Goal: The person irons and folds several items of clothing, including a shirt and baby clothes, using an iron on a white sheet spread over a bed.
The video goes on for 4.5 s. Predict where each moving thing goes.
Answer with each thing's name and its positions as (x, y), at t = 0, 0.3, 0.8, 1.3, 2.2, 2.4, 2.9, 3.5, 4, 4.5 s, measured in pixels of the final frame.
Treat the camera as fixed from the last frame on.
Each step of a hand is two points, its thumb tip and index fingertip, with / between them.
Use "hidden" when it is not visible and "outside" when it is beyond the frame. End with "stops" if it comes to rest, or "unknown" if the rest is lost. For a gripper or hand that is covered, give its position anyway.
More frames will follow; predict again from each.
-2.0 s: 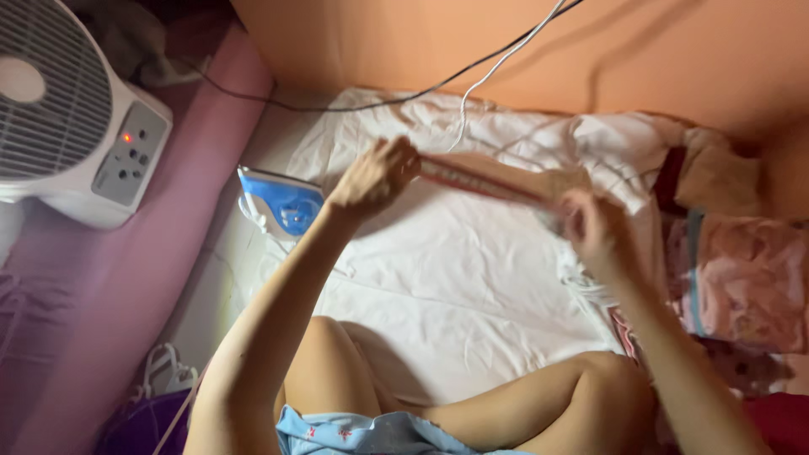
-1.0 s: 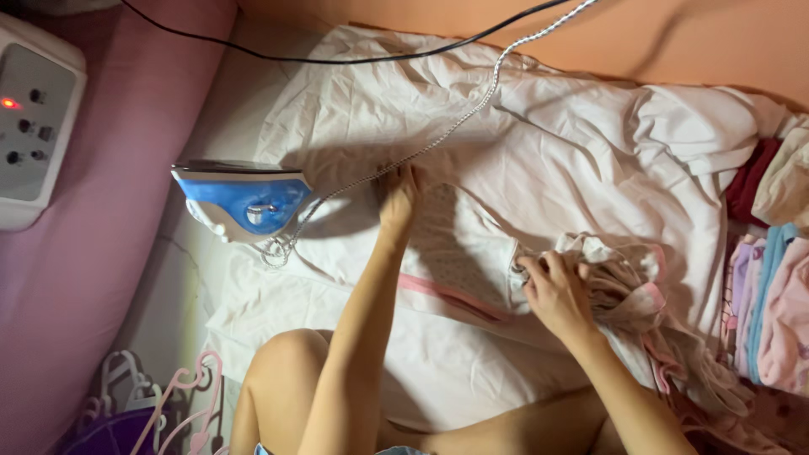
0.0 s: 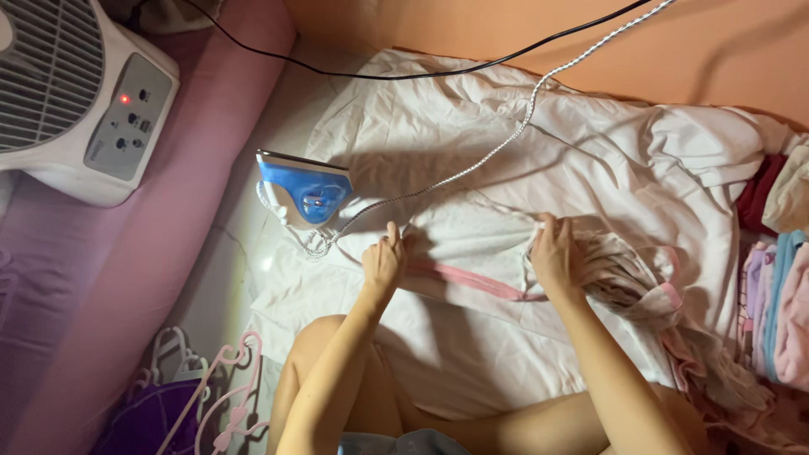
blue and white iron: (303, 190) (303, 190) (303, 190) (302, 178) (482, 269) (490, 262) (482, 280) (433, 244) (422, 251) (392, 234)
white baby romper with pink trim: (556, 263) (558, 265) (547, 263) (535, 263) (574, 275) (575, 279) (568, 282) (570, 279) (575, 282) (572, 276)
left hand: (406, 238)/(390, 231) (404, 240)/(394, 238) (388, 244)/(373, 242) (348, 221)/(278, 191) (509, 241)/(505, 220) (508, 239)/(505, 214) (497, 262)/(502, 230) (445, 220)/(449, 188) (438, 242)/(453, 211) (402, 223)/(413, 188)
right hand: (536, 230)/(542, 215) (492, 282)/(500, 268) (478, 291)/(487, 286) (372, 179)/(378, 169) (544, 260)/(555, 263) (548, 261)/(554, 263) (552, 260)/(559, 264) (555, 262)/(562, 267) (567, 271)/(573, 277) (571, 272)/(577, 275)

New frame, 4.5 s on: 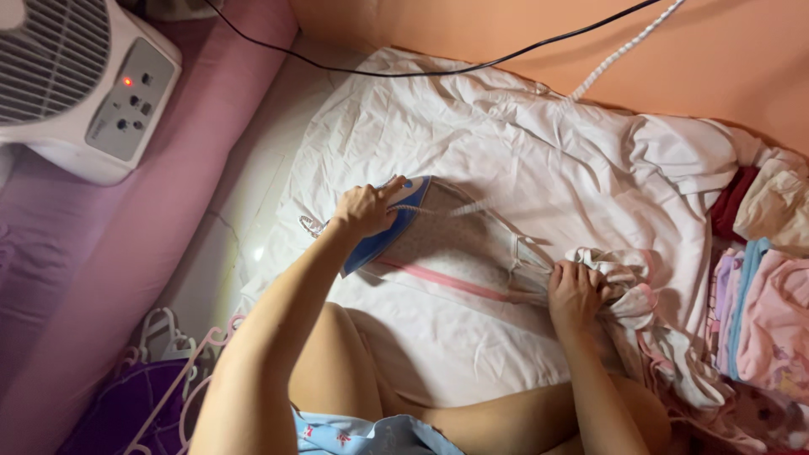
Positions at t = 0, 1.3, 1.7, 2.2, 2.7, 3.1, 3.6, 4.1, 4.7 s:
blue and white iron: (383, 224) (463, 248) (417, 233) (321, 195) (278, 186) (272, 178) (270, 178) (278, 174) (437, 227)
white baby romper with pink trim: (556, 272) (551, 281) (566, 286) (531, 270) (527, 267) (549, 264) (535, 252) (531, 264) (546, 264)
left hand: (393, 214)/(406, 181) (484, 230)/(484, 208) (429, 213)/(436, 182) (323, 174)/(314, 138) (274, 170)/(251, 130) (266, 162)/(241, 120) (264, 159)/(239, 117) (275, 158)/(254, 114) (444, 208)/(471, 177)
right hand: (555, 268)/(561, 271) (517, 315)/(531, 287) (519, 310)/(535, 298) (433, 250)/(447, 219) (421, 281)/(417, 249) (475, 228)/(464, 226) (477, 191)/(490, 181) (405, 226)/(402, 224) (519, 236)/(525, 236)

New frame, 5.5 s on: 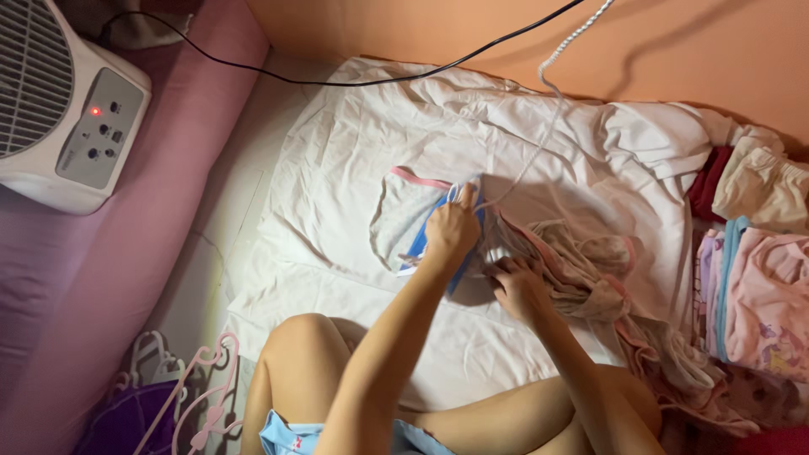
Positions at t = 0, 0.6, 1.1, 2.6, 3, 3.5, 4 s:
blue and white iron: (451, 234) (455, 223) (383, 212) (380, 219) (309, 212) (215, 171) (244, 208)
white baby romper with pink trim: (537, 259) (536, 255) (543, 259) (546, 261) (535, 249) (508, 246) (521, 247)
left hand: (468, 212)/(469, 189) (482, 211)/(485, 188) (391, 188)/(392, 155) (386, 193)/(386, 162) (314, 193)/(293, 155) (229, 201)/(187, 196) (292, 240)/(220, 226)
right hand: (493, 282)/(487, 273) (496, 278)/(491, 263) (496, 276)/(495, 267) (500, 268)/(515, 241) (485, 245)/(497, 225) (392, 236)/(407, 202) (395, 230)/(404, 209)

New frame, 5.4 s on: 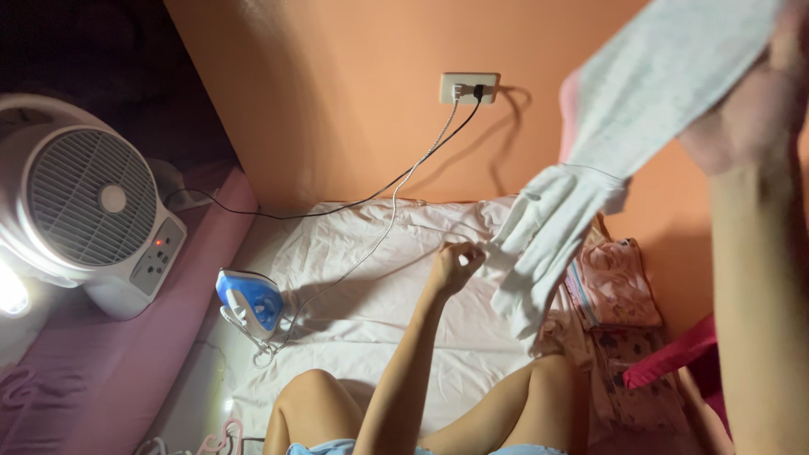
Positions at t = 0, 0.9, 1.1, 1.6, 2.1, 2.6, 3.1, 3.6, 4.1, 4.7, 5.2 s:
blue and white iron: (250, 303) (250, 303) (250, 303) (250, 303) (250, 303) (250, 303) (258, 301) (294, 260) (410, 276) (413, 286) (367, 295)
white baby romper with pink trim: (588, 183) (547, 255) (501, 263) (477, 271) (475, 275) (470, 280) (470, 280) (470, 280) (493, 278) stops
left hand: (481, 257)/(477, 247) (398, 281)/(391, 281) (367, 291)/(361, 292) (346, 314)/(340, 305) (343, 322)/(331, 311) (320, 355)/(314, 347) (304, 340)/(241, 333) (301, 283)/(279, 281) (420, 269)/(414, 253) (421, 284)/(413, 265) (368, 297)/(367, 274)
right hand: (791, 9)/(720, 5) (593, 169)/(576, 162) (542, 139)/(545, 129) (439, 284)/(437, 268) (429, 292)/(425, 275) (390, 372)/(379, 351) (331, 294)/(328, 293) (425, 303)/(419, 286) (456, 296)/(459, 276) (442, 296)/(441, 279) (455, 298)/(454, 281)

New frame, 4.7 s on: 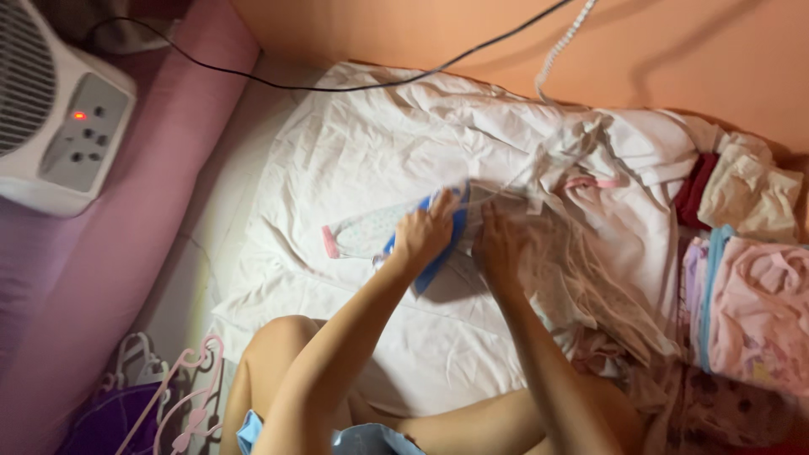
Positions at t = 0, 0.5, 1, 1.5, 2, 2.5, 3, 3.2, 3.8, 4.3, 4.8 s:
blue and white iron: (432, 236) (363, 240) (356, 244) (323, 252) (356, 237) (422, 222) (389, 241) (350, 246) (210, 170) (229, 230) (202, 225)
white baby romper with pink trim: (556, 246) (550, 239) (557, 238) (553, 235) (553, 240) (556, 246) (549, 234) (548, 235) (529, 229) (534, 237) (556, 244)
left hand: (449, 217)/(445, 187) (372, 222)/(376, 190) (366, 229)/(372, 199) (333, 254)/(349, 222) (366, 243)/(357, 223) (443, 208)/(446, 182) (403, 225)/(408, 199) (361, 230)/(365, 202) (219, 196)/(193, 198) (257, 264)/(223, 256) (233, 261)/(184, 261)
right hand: (476, 235)/(480, 211) (493, 240)/(497, 216) (497, 239)/(500, 214) (495, 239)/(498, 214) (494, 239)/(499, 216) (493, 239)/(502, 214) (493, 239)/(502, 213) (490, 237)/(500, 212) (392, 230)/(403, 200) (414, 210)/(420, 189) (499, 154)/(506, 160)

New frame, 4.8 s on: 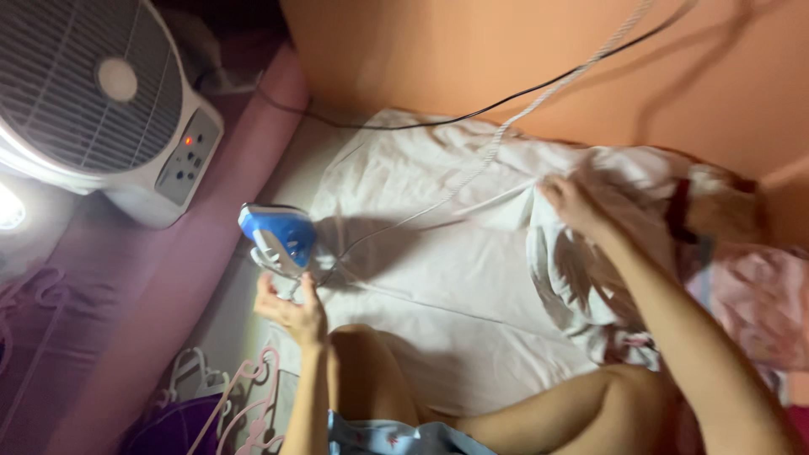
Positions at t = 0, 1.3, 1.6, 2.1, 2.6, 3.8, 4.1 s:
white baby romper with pink trim: (588, 259) outside (779, 333) (588, 262) (558, 263) (561, 257) (563, 257)
left hand: (313, 274)/(271, 273) (493, 320)/(486, 296) (427, 293)/(425, 276) (395, 251)/(388, 244) (382, 249)/(382, 246) (388, 261)/(386, 255) (386, 254)/(384, 256)
right hand: (537, 186)/(540, 192) outside outside (700, 185)/(695, 181) (617, 213)/(624, 201) (434, 239)/(438, 238) (433, 242)/(433, 236)

